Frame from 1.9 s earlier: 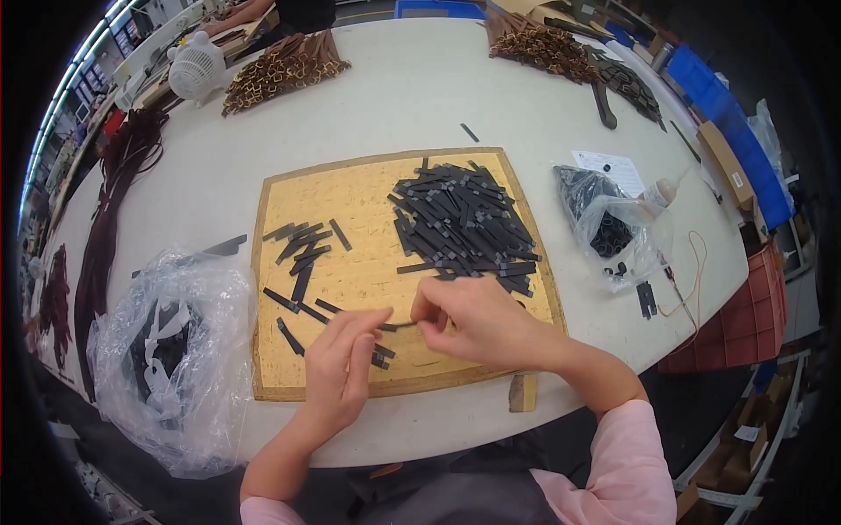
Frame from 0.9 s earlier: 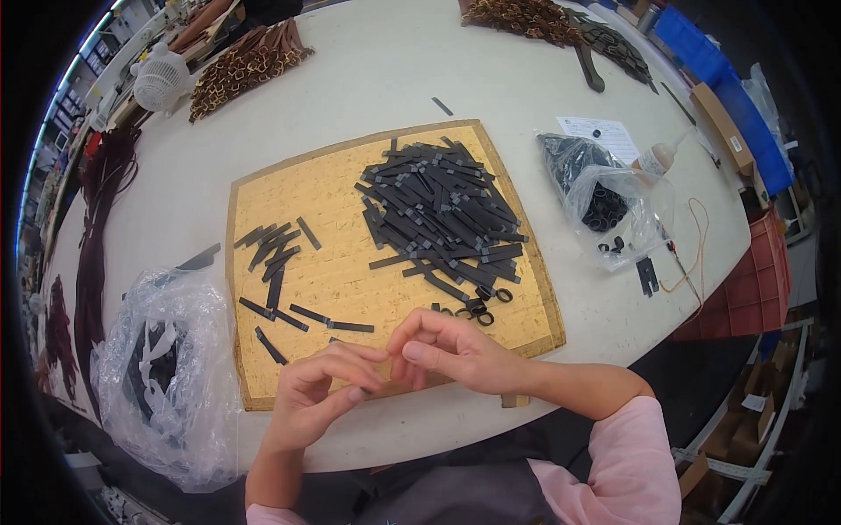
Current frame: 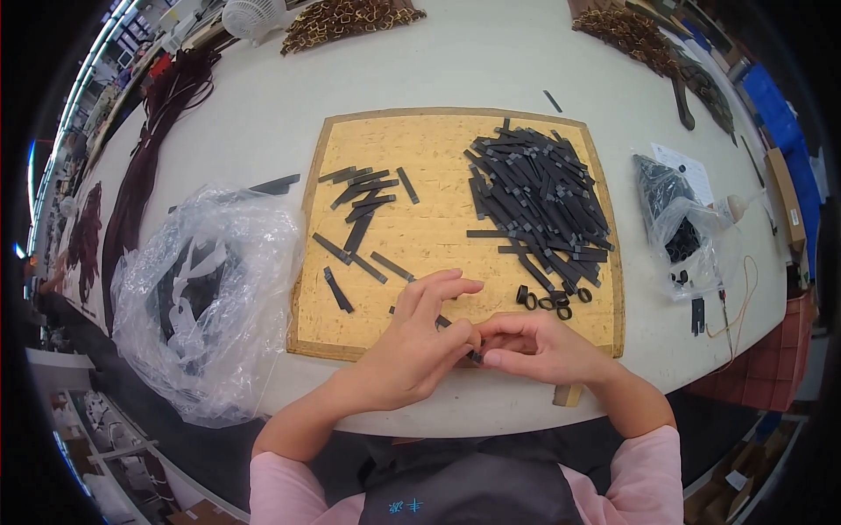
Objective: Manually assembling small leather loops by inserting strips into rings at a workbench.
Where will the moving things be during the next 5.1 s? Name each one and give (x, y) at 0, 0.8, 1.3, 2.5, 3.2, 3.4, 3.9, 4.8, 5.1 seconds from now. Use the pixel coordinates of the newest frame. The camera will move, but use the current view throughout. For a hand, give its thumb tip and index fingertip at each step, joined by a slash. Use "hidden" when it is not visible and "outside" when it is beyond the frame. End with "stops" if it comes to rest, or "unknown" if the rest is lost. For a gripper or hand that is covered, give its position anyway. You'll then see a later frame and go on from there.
small black leather strip: (474, 354) (483, 321) (480, 328) (468, 328) stops
left hand: (463, 349)/(468, 344) (465, 333)/(463, 322) (463, 334)/(463, 329) (464, 330)/(456, 332) (461, 329)/(454, 332) stops
right hand: (484, 358)/(468, 346) (489, 330)/(482, 313) (496, 318)/(478, 315) (475, 332)/(479, 332) (473, 328)/(479, 331) stops

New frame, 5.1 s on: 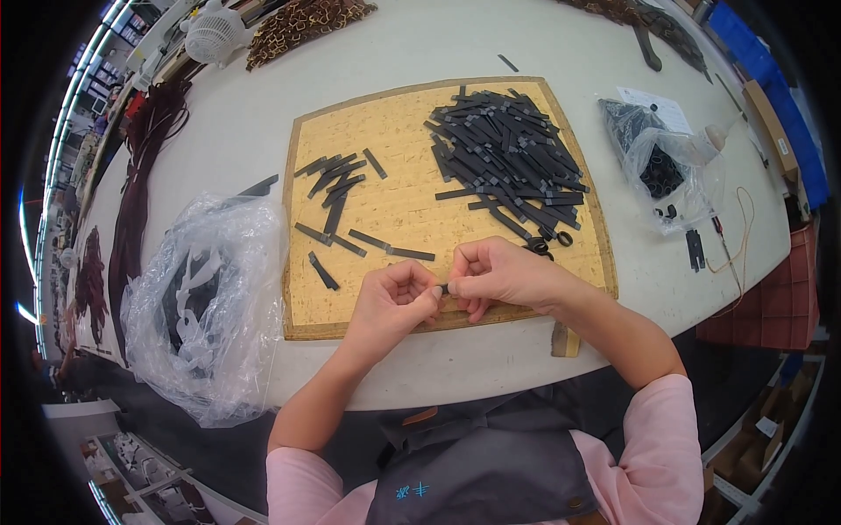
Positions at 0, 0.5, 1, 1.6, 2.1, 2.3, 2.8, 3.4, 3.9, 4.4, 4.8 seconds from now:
small black leather strip: (444, 289) (449, 290) (459, 301) (461, 294) stops
left hand: (439, 289)/(435, 293) (444, 298)/(437, 294) (450, 313)/(448, 301) (444, 302)/(447, 287) (446, 305)/(451, 290) (447, 307)/(452, 292) (437, 299)/(447, 283) (441, 301)/(449, 285) (461, 318)/(464, 298) (453, 306)/(454, 285) (451, 305)/(458, 283)
right hand: (447, 289)/(460, 291) (454, 299)/(463, 293) (472, 308)/(474, 295) (474, 302)/(471, 287) (477, 303)/(473, 291) (478, 305)/(475, 293) (468, 305)/(470, 290) (464, 304)/(470, 289) (462, 314)/(463, 312) (472, 285)/(462, 291) (471, 292)/(462, 289)

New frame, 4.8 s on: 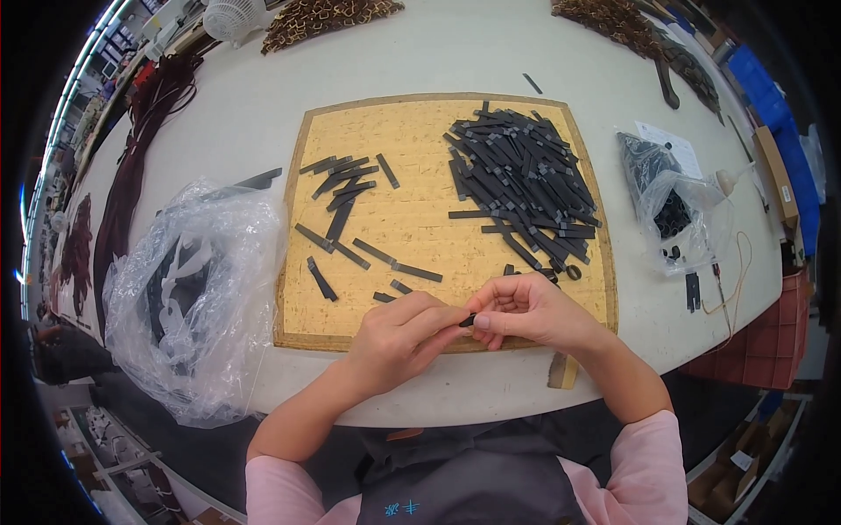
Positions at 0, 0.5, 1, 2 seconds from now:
small black leather strip: (468, 320) (471, 329) (465, 316) (457, 300)
left hand: (455, 329)/(466, 309) (448, 333)/(473, 316) (457, 325)/(459, 308) (450, 309)/(451, 306)

